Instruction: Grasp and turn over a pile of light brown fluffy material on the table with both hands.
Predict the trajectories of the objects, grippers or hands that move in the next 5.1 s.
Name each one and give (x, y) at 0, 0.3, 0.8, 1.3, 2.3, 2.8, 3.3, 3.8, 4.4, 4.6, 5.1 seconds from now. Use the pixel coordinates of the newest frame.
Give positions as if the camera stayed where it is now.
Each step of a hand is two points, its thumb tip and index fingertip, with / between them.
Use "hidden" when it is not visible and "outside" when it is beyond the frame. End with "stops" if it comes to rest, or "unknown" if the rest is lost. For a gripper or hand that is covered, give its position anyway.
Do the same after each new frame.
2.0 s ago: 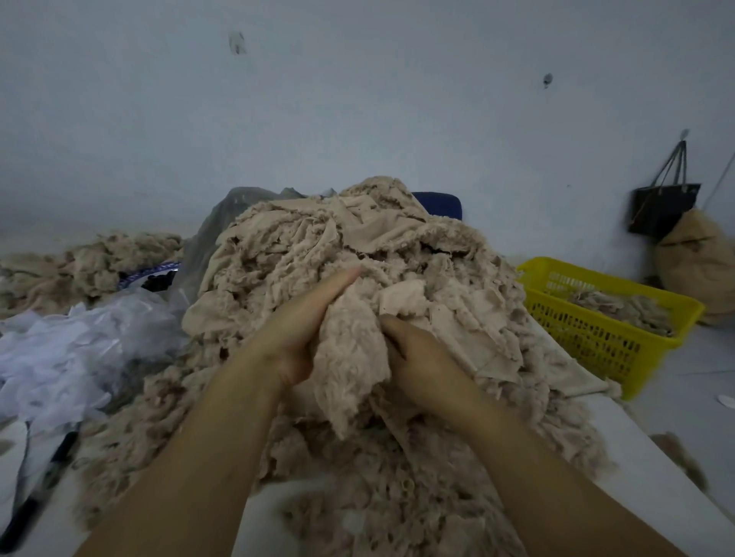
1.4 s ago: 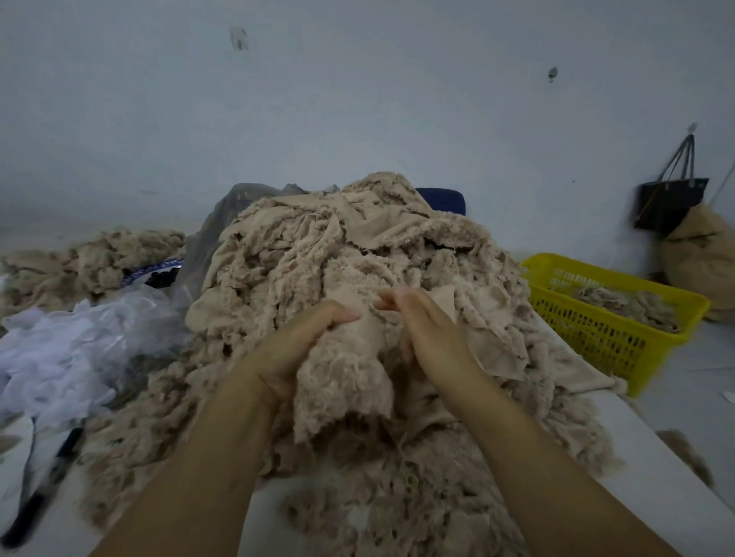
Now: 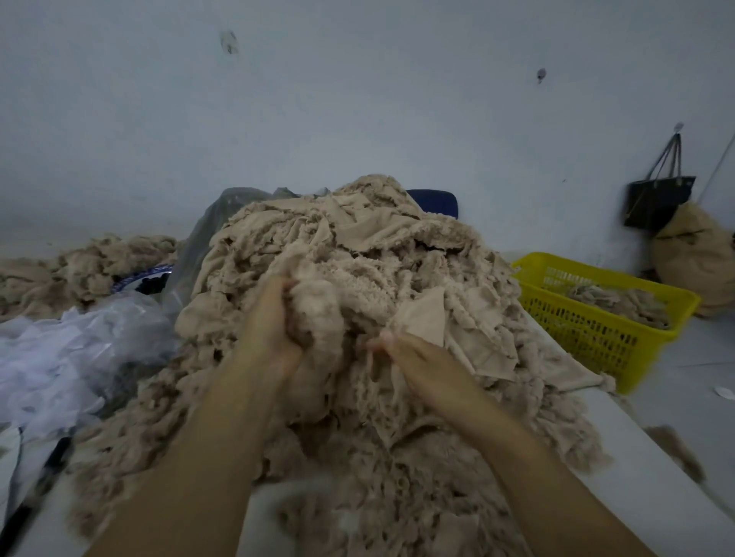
pile of light brown fluffy fabric: (350, 310) (367, 294) (397, 305) (378, 314) (375, 320) (374, 314) (369, 320) (368, 322) (350, 320) (342, 319) (365, 326)
left hand: (295, 279)/(315, 284) (410, 284)/(420, 315) (395, 305)/(385, 336) (391, 345)/(395, 362) (301, 312)/(339, 334) (379, 322)/(368, 351) (299, 308)/(302, 351) (365, 296)/(378, 306) (317, 272)/(340, 291) (295, 250)/(323, 253) (366, 285)/(378, 308)
right hand: (385, 327)/(364, 354) (406, 331)/(393, 351) (449, 316)/(428, 330) (416, 278)/(394, 289) (478, 292)/(452, 290) (427, 265)/(405, 278) (449, 286)/(438, 293) (353, 365)/(382, 397) (448, 280)/(405, 310) (334, 360)/(354, 378) (384, 288)/(387, 321)

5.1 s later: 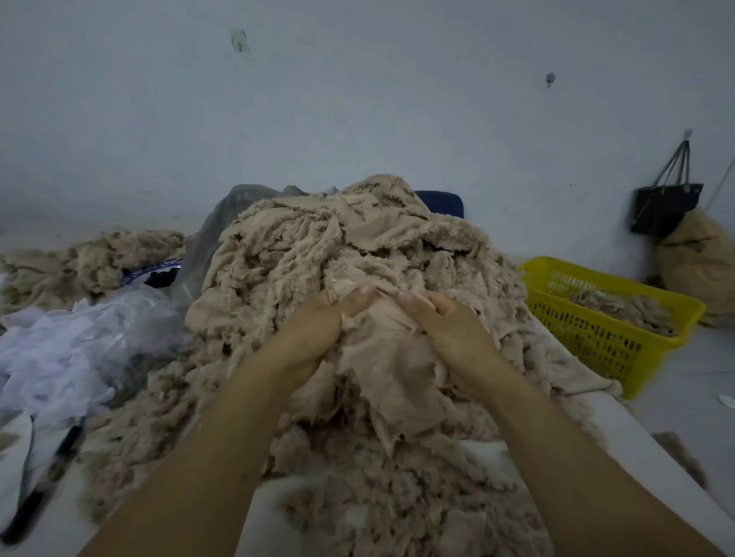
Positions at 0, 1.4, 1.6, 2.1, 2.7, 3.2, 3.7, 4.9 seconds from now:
pile of light brown fluffy fabric: (377, 324) (376, 313) (380, 300) (385, 317) (388, 317) (372, 318) (381, 318) (386, 317)
left hand: (379, 283)/(389, 306) (316, 293)/(337, 299) (381, 308)/(399, 325) (424, 382)/(417, 381) (389, 299)/(388, 317) (327, 283)/(352, 292) (358, 291)/(389, 303) (433, 377)/(406, 399)
right hand: (396, 286)/(398, 319) (454, 297)/(439, 332) (396, 310)/(376, 324) (456, 326)/(439, 337) (422, 328)/(406, 323) (448, 349)/(435, 352) (362, 349)/(373, 329) (442, 307)/(422, 313)

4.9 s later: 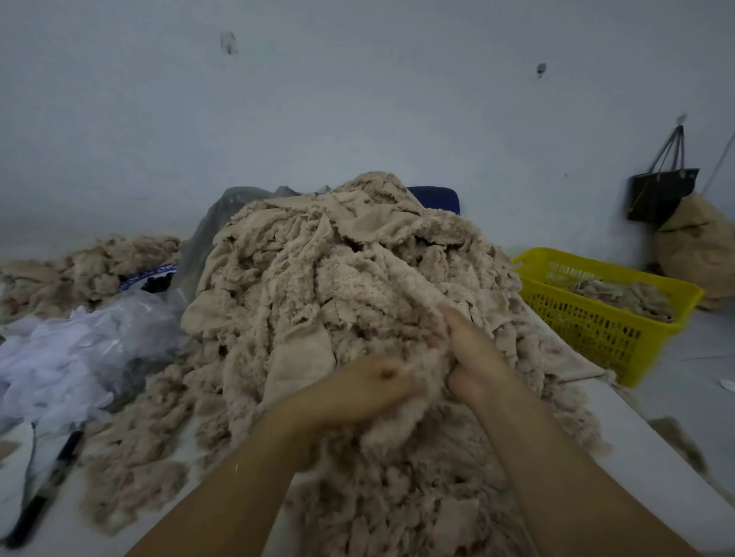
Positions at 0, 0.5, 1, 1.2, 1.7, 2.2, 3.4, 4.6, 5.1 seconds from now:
pile of light brown fluffy fabric: (377, 312) (382, 318) (374, 313) (369, 314) (358, 309) (358, 308) (395, 304) (376, 311) (363, 312)
left hand: (424, 370)/(398, 392) (386, 298)/(389, 302) (394, 384)/(380, 394) (324, 332)/(314, 349) (330, 271)/(355, 277) (318, 283)/(348, 282) (389, 283)/(386, 306) (359, 316)/(373, 310) (310, 295)/(326, 291)
right hand: (432, 301)/(413, 307) (406, 316)/(380, 338) (438, 304)/(431, 294) (478, 300)/(476, 297) (360, 309)/(350, 320) (342, 343)/(332, 348) (505, 316)/(482, 313) (424, 324)/(396, 340) (465, 304)/(451, 314)

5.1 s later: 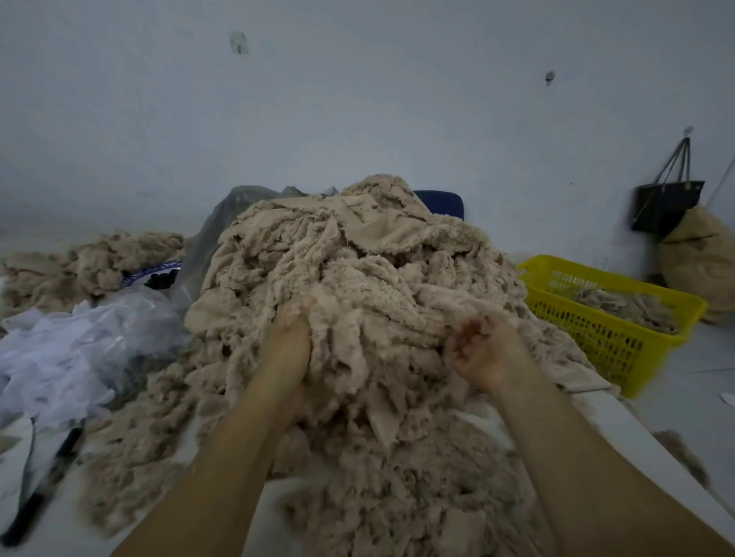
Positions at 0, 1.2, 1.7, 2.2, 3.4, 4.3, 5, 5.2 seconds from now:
pile of light brown fluffy fabric: (370, 316) (365, 309) (366, 310) (388, 308) (377, 312) (376, 301) (379, 316) (387, 319)
left hand: (318, 298)/(334, 294) (342, 289)/(364, 291) (330, 307)/(346, 295) (378, 287)/(404, 334) (293, 299)/(304, 326) (381, 300)/(389, 322) (432, 383)/(398, 411) (390, 335)/(386, 366)
right hand: (473, 311)/(459, 321) (388, 303)/(380, 312) (376, 341)/(393, 386) (380, 335)/(379, 333) (476, 303)/(453, 313) (383, 316)/(366, 334) (401, 297)/(394, 304) (461, 299)/(461, 309)

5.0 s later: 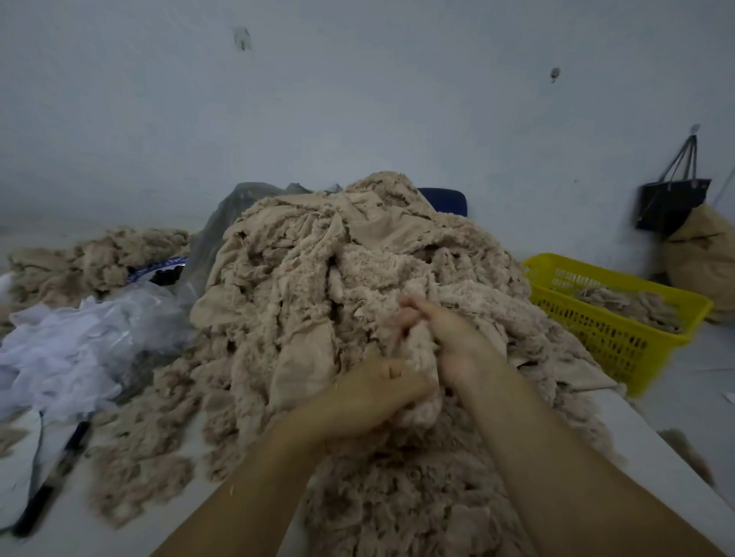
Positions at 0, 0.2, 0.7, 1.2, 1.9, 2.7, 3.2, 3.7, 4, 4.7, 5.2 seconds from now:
pile of light brown fluffy fabric: (385, 312) (392, 316) (378, 309) (389, 309) (397, 301) (393, 311) (381, 310) (377, 306) (383, 305) (392, 310) (383, 310)
left hand: (437, 380)/(403, 407) (396, 331)/(392, 362) (337, 257)/(372, 251) (417, 321)/(414, 331) (418, 313)/(428, 343) (359, 321)/(375, 317) (279, 236)/(321, 237) (327, 255)/(376, 259) (334, 250)/(383, 263) (396, 296)/(397, 305) (362, 272)/(369, 285)
right hand: (406, 294)/(399, 301) (466, 296)/(466, 306) (362, 342)/(368, 360) (427, 309)/(443, 347) (403, 338)/(386, 342) (452, 311)/(445, 331) (432, 342)/(444, 338) (394, 300)/(395, 336) (383, 339)/(394, 298) (404, 330)/(412, 339) (425, 303)/(408, 324)

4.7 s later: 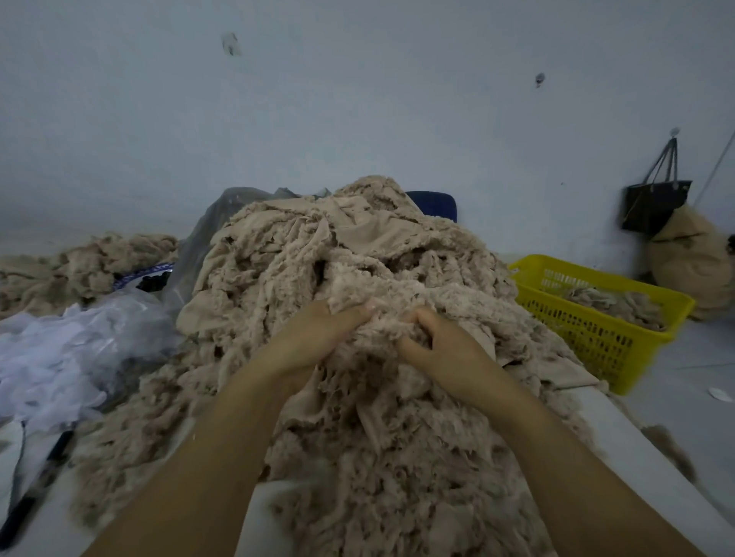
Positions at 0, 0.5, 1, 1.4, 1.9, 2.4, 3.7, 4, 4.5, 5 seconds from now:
pile of light brown fluffy fabric: (377, 312) (367, 312) (370, 300) (375, 311) (379, 308) (384, 296) (392, 321) (379, 321) (367, 325) (378, 323)
left hand: (380, 299)/(382, 307) (347, 276)/(355, 288) (390, 304)/(399, 305) (367, 286)/(366, 309) (335, 233)/(390, 270) (410, 342)/(382, 304) (392, 294)/(392, 323) (304, 270)/(328, 264) (326, 296)/(344, 304) (378, 304)/(390, 309)
right hand: (388, 332)/(396, 341) (409, 305)/(393, 326) (399, 289)/(386, 315) (447, 294)/(440, 318) (401, 314)/(391, 332) (575, 297)/(527, 297) (424, 320)/(404, 316) (455, 337)/(443, 331) (410, 339)/(417, 369) (396, 306)/(375, 316)

